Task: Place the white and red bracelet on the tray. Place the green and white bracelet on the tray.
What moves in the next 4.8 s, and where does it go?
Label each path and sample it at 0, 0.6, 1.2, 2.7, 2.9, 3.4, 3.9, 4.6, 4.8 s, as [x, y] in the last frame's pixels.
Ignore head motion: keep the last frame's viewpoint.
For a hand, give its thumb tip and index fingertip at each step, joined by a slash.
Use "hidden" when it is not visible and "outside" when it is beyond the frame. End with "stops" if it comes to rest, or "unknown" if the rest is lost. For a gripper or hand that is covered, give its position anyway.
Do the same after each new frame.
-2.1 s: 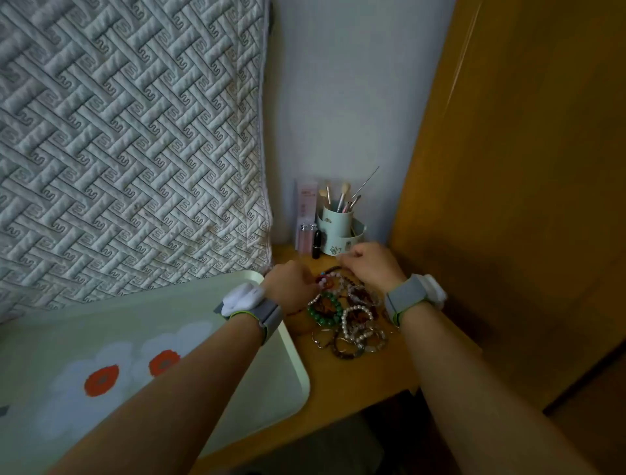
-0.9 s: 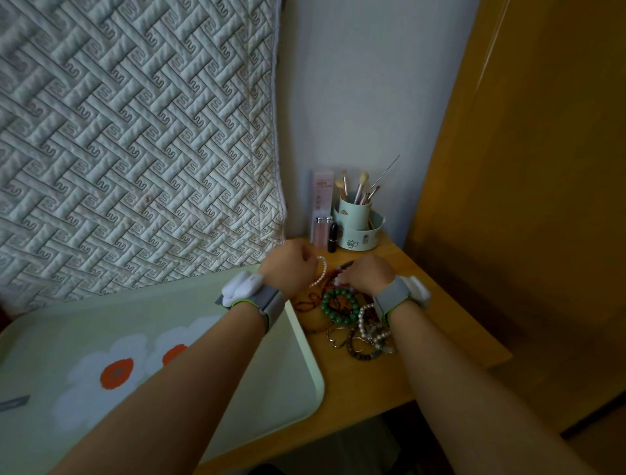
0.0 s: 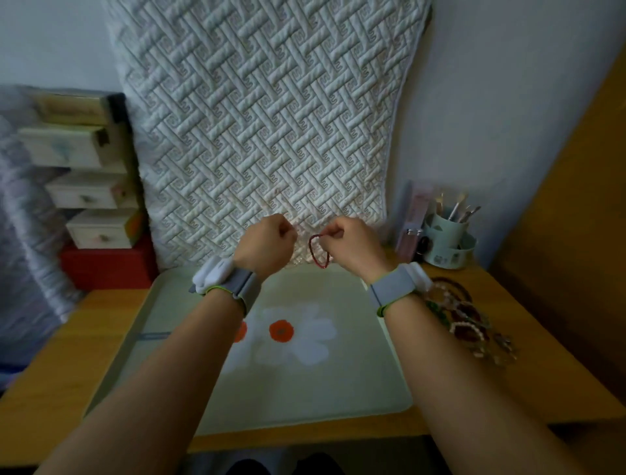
small white pearl bracelet: [304, 266] [204, 284] [185, 292] [176, 288] stops
thin red bracelet: [319, 251] [233, 281] [221, 287] hidden [208, 287] stops
green bead bracelet: [437, 313] [437, 313] [437, 313] [437, 313] [437, 313] [437, 313] [437, 313] [436, 313] [433, 290]
left hand: [291, 231]/[292, 237] [201, 260]/[202, 267] [170, 279]/[178, 274] [246, 251]/[256, 251] [276, 251]/[285, 253] [347, 259]/[342, 264] [411, 290]/[403, 300] [427, 288]/[424, 288] [431, 264]/[427, 264]
right hand: [322, 239]/[322, 241] [241, 264]/[236, 271] [223, 268]/[223, 277] [281, 239]/[288, 253] [317, 236]/[323, 253] [380, 238]/[383, 253] [441, 271]/[445, 287] [441, 280]/[440, 284] [433, 261]/[436, 266]

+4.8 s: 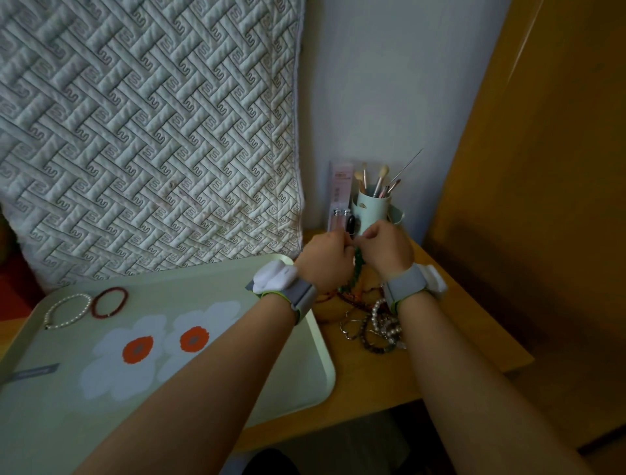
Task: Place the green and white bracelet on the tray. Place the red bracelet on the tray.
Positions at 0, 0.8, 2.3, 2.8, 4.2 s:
green bead bracelet: [351, 271] [260, 240] [150, 294] stops
left hand: [349, 245]/[347, 244] [250, 218]/[249, 220] [139, 276]/[143, 272] [146, 275]/[154, 274] [283, 264]/[279, 267]
right hand: [356, 240]/[360, 245] [282, 213]/[286, 212] [200, 263]/[200, 272] [204, 268]/[200, 272] [293, 242]/[295, 246]

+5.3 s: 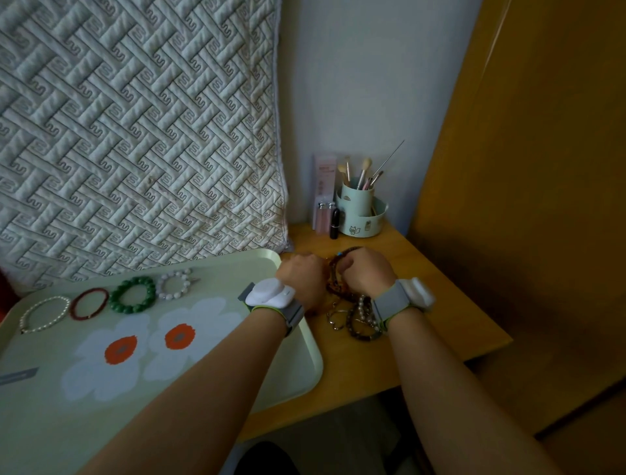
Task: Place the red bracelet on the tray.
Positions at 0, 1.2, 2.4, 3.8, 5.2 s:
red cord bracelet with dark beads: hidden [308, 244] [282, 265] [250, 242] [198, 273]
left hand: [315, 269]/[317, 269] [312, 219]/[320, 234] [270, 195]/[285, 224] [240, 203]/[257, 222] [201, 264]/[203, 253]
right hand: [350, 270]/[339, 277] [329, 210]/[323, 218] [276, 200]/[279, 204] [263, 215]/[251, 216] [207, 254]/[201, 247]

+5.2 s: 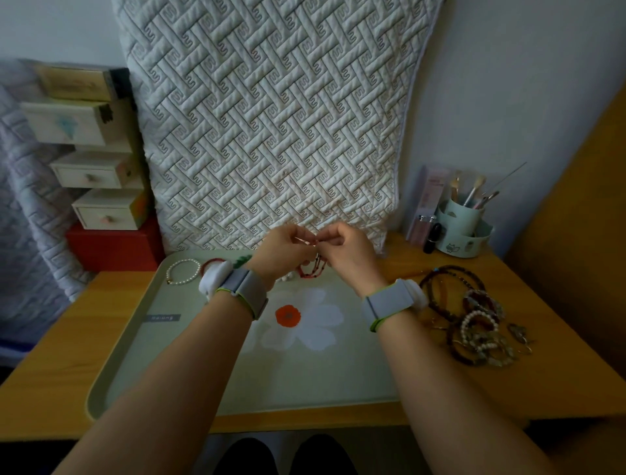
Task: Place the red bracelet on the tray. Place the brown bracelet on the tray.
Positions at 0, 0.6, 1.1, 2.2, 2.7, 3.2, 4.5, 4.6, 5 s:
dark red-brown bead bracelet: [448, 296] [448, 296] [448, 296] [448, 296] [448, 296] hidden [461, 296] [476, 279] [455, 259]
left hand: [312, 254]/[315, 244] [305, 255]/[314, 252] [302, 256]/[307, 257] [381, 263]/[380, 267] [422, 279]/[409, 284] [429, 291]/[420, 289] [454, 253]/[453, 270] [468, 241]/[473, 254] [475, 201]/[492, 213]
right hand: [318, 246]/[315, 239] [324, 255]/[317, 251] [324, 258]/[320, 257] [393, 253]/[388, 251] [447, 267]/[441, 270] [474, 275]/[469, 277] [477, 274]/[468, 267] [474, 271]/[465, 260] [458, 251]/[451, 254]

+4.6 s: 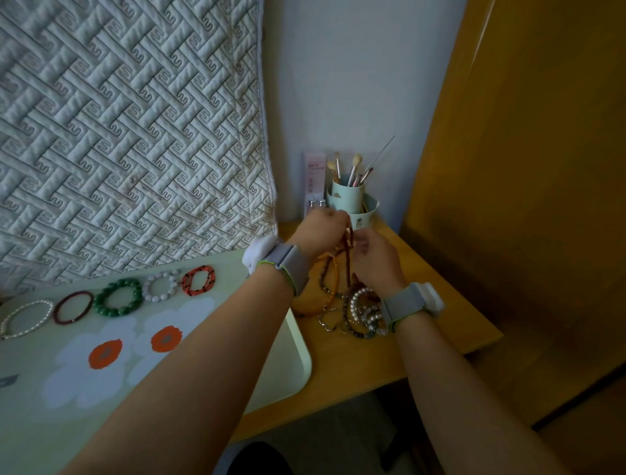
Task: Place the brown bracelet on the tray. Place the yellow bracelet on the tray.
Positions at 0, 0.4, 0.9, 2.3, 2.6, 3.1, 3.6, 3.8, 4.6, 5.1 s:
dark red-brown bead bracelet: [348, 257] [325, 242] [299, 228] [249, 252] [250, 252] [239, 268] stops
left hand: [343, 220]/[350, 232] [336, 181]/[350, 191] [281, 172]/[290, 169] [255, 208]/[256, 235] [256, 226]/[262, 237] [236, 254]/[239, 250] [229, 264]/[236, 258] [227, 265]/[234, 256] [258, 254]/[265, 252] [288, 257]/[286, 252]
right hand: [359, 247]/[352, 238] [340, 231]/[336, 235] [316, 241]/[317, 251] [260, 237]/[264, 225] [261, 236]/[264, 228] [249, 250]/[252, 250] [245, 254]/[250, 252] [246, 255]/[254, 253] [270, 243]/[276, 248] [335, 245]/[333, 243]

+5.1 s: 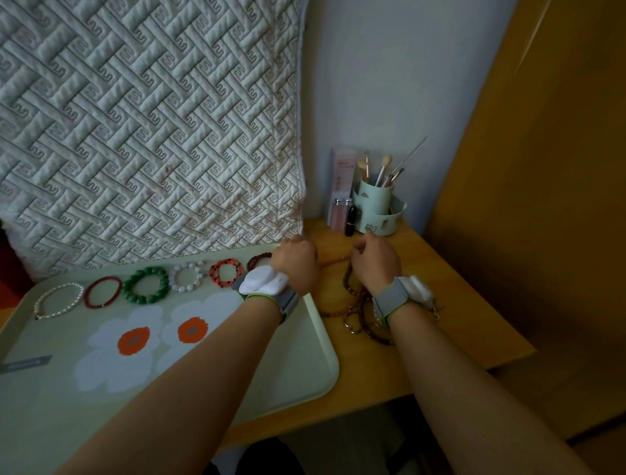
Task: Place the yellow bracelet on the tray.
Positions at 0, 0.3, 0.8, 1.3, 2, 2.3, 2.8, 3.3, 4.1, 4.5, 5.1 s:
amber yellow bead bracelet: [334, 288] [334, 288] [342, 278] [341, 258] [268, 227] [219, 232] [140, 264] [48, 309] outside outside outside
left hand: [311, 255]/[309, 249] [306, 257]/[304, 244] [327, 239]/[321, 244] [330, 216]/[336, 232] [280, 168]/[299, 168] [245, 179]/[254, 167] [210, 206]/[221, 202] [179, 219]/[211, 243] [113, 255]/[140, 282] [71, 304]/[74, 296] [29, 324]/[48, 305]
right hand: [359, 245]/[357, 244] [361, 251]/[359, 251] [359, 258]/[359, 249] [350, 222]/[346, 242] [306, 219]/[309, 247] [274, 234]/[282, 252] [221, 239]/[218, 232] [203, 230]/[187, 222] [117, 260]/[133, 262] [73, 297]/[87, 295] [63, 321]/[69, 313]

